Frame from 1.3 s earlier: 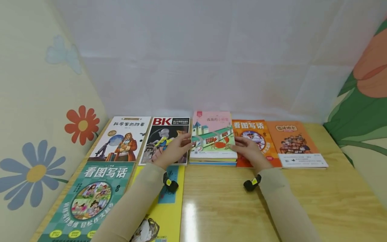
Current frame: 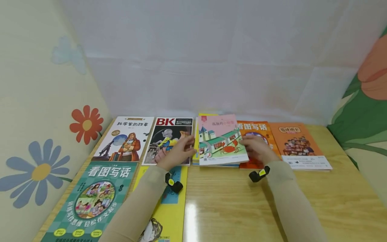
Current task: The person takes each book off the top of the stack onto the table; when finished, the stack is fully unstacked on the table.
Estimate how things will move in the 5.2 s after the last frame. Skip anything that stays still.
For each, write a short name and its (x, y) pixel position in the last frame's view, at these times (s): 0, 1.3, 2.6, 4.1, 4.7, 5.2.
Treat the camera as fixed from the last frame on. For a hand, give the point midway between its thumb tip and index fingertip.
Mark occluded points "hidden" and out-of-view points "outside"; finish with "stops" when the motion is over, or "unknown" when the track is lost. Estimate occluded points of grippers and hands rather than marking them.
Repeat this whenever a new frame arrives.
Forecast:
pink book with red crab cover: (221, 139) (229, 185) (215, 204) stops
right hand: (226, 139) (236, 183) (227, 197) (221, 144) (224, 144) (224, 142)

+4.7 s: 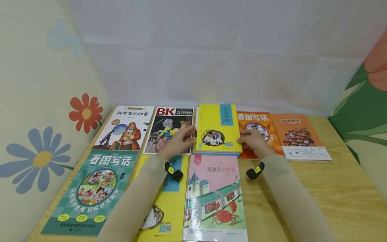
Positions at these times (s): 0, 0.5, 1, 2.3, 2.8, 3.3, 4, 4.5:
yellow book with blue title strip: (218, 127) (220, 127) (221, 126) hidden hidden (273, 199) stops

